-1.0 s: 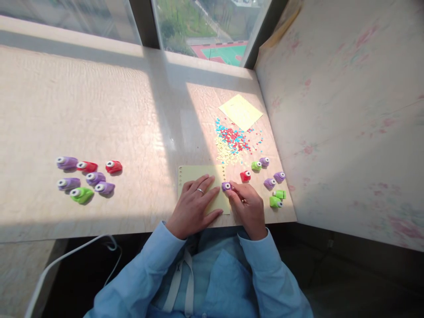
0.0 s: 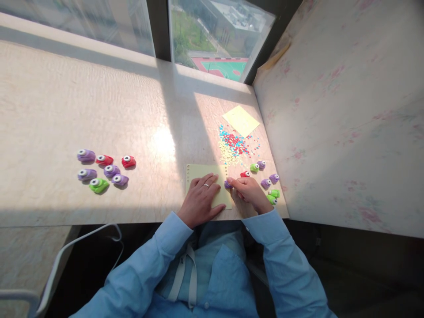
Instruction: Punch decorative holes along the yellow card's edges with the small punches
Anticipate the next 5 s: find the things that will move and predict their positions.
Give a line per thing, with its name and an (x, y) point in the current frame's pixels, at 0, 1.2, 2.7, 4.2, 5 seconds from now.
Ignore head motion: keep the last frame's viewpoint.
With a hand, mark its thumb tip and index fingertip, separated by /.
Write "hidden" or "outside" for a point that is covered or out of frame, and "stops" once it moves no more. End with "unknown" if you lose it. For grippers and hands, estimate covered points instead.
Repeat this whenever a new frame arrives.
small purple paper punch: (228, 185) (228, 183) (241, 182) (235, 193) (186, 188)
left hand: (224, 205)/(221, 191) (224, 204)/(223, 188) (222, 203)/(222, 186) (222, 195)/(223, 182) (189, 193)/(187, 184)
right hand: (226, 178)/(240, 193) (228, 181)/(229, 184) (239, 181)/(239, 183) (237, 191)/(235, 190) (213, 203)/(213, 192)

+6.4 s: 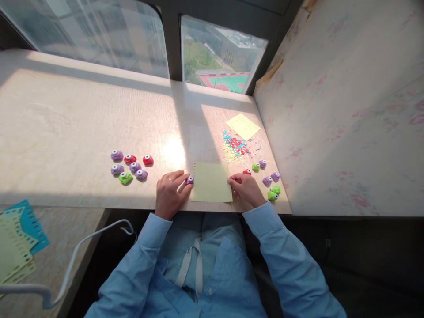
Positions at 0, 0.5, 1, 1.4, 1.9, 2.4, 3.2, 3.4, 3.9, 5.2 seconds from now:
right hand: (228, 180)/(228, 183) (232, 178)/(230, 179) (231, 175)/(229, 176) (231, 175)/(229, 176) (231, 176)/(229, 177) (231, 176)/(229, 177) (209, 186)/(207, 178) (206, 189)/(203, 180) (207, 188)/(204, 180) (212, 184)/(209, 177)

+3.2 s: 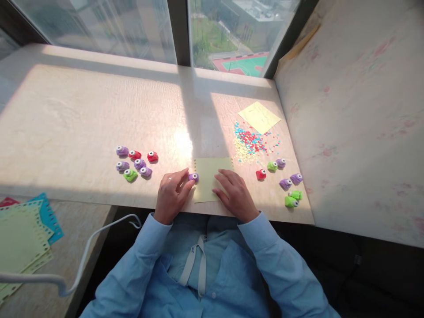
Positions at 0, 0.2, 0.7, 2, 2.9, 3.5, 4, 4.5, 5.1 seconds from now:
left hand: (193, 180)/(191, 171) (193, 180)/(195, 176) (193, 176)/(195, 173) (192, 179)/(195, 175) (193, 178)/(195, 174) (190, 169)/(176, 186) (204, 171)/(184, 181) (206, 174)/(183, 178) (203, 172)/(189, 182)
right hand: (216, 187)/(213, 177) (212, 189)/(210, 180) (213, 189)/(211, 179) (219, 185)/(217, 176) (224, 182)/(222, 177) (239, 177)/(236, 176) (240, 177)/(235, 177) (238, 177)/(234, 177) (234, 177)/(231, 179)

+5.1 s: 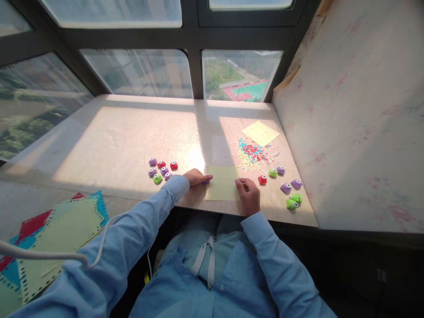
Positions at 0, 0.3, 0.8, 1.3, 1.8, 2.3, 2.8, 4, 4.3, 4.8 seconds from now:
small purple paper punch: (206, 181) (207, 181) (206, 182) (199, 181) (187, 177) (175, 174) (164, 170) (162, 165) stops
small red paper punch: (262, 180) (262, 180) (262, 180) (262, 180) (262, 180) (262, 180) (262, 180) (262, 180) (264, 178) (245, 180)
left hand: (213, 177)/(201, 185) (212, 178)/(202, 184) (214, 177)/(199, 184) (201, 174)/(193, 182) (188, 176)/(183, 185) (172, 175)/(170, 182) (171, 175)/(168, 184) (219, 184)/(212, 194) (236, 191)/(233, 182) (236, 191)/(232, 181)
right hand: (237, 181)/(236, 183) (236, 181)/(235, 184) (234, 182)/(232, 185) (234, 182)/(233, 185) (235, 182)/(233, 185) (235, 182)/(234, 184) (234, 181)/(235, 183) (267, 181)/(270, 179) (258, 180)/(263, 176) (245, 183)/(242, 176)

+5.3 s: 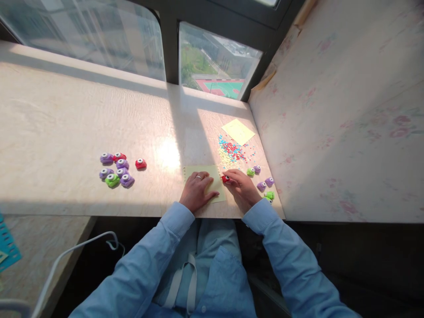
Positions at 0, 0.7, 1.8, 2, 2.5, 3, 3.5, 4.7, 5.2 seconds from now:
left hand: (218, 193)/(213, 182) (219, 196)/(215, 183) (215, 191)/(215, 183) (214, 191)/(215, 183) (214, 192)/(215, 183) (214, 192)/(216, 184) (214, 191)/(215, 184) (214, 192)/(212, 192) (215, 192)/(214, 191)
right hand: (226, 181)/(220, 175) (226, 187)/(224, 181) (224, 187)/(223, 183) (224, 186)/(223, 183) (225, 186)/(222, 181) (225, 186)/(224, 181) (229, 178)/(231, 181) (220, 182)/(226, 181) (217, 179)/(224, 183)

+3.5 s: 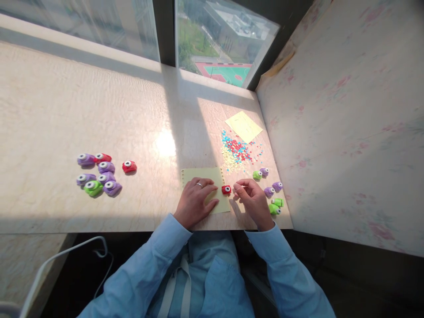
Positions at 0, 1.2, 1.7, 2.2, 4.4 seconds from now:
small red paper punch: (227, 190) (225, 188) (225, 188) (229, 188) (245, 178)
left hand: (216, 198)/(217, 190) (216, 199)/(214, 199) stops
right hand: (234, 185)/(236, 187) (222, 186)/(229, 185) (219, 184)/(227, 188) (231, 178)/(230, 178) (244, 179)/(244, 176)

